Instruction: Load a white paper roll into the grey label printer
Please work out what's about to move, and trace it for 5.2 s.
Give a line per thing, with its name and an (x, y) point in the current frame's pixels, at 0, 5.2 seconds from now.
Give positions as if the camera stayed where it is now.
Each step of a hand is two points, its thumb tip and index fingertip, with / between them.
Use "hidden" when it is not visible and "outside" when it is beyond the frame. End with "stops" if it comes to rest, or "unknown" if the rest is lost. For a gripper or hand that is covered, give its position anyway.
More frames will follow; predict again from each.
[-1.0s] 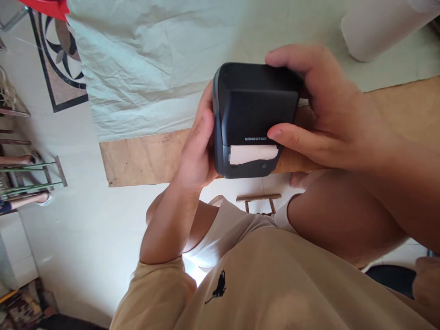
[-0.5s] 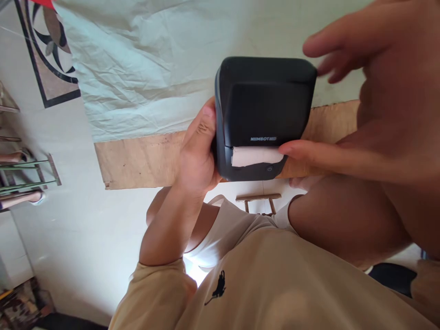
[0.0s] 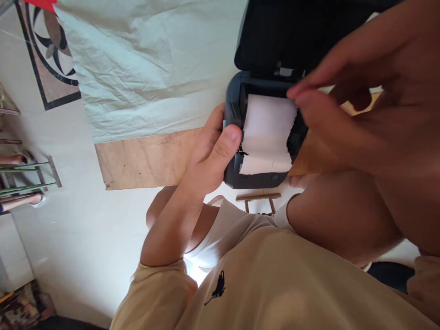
white paper roll with black core: (269, 124) (323, 73)
left hand: (224, 117)/(259, 104) (245, 162)/(234, 95)
right hand: (292, 105)/(288, 95) (327, 131)/(331, 140)

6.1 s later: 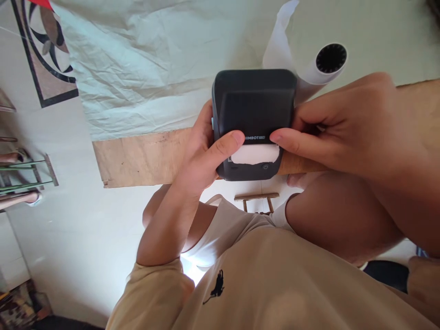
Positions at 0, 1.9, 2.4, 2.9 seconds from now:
grey label printer: (253, 124) (265, 124) (258, 121) (257, 120)
white paper roll: (254, 154) (265, 129) (310, 94) (396, 27)
left hand: (240, 131)/(240, 109) (232, 124)/(258, 100) (220, 104)/(249, 92) (213, 108)/(244, 87)
right hand: (271, 131)/(309, 144) (284, 132)/(283, 113) unknown

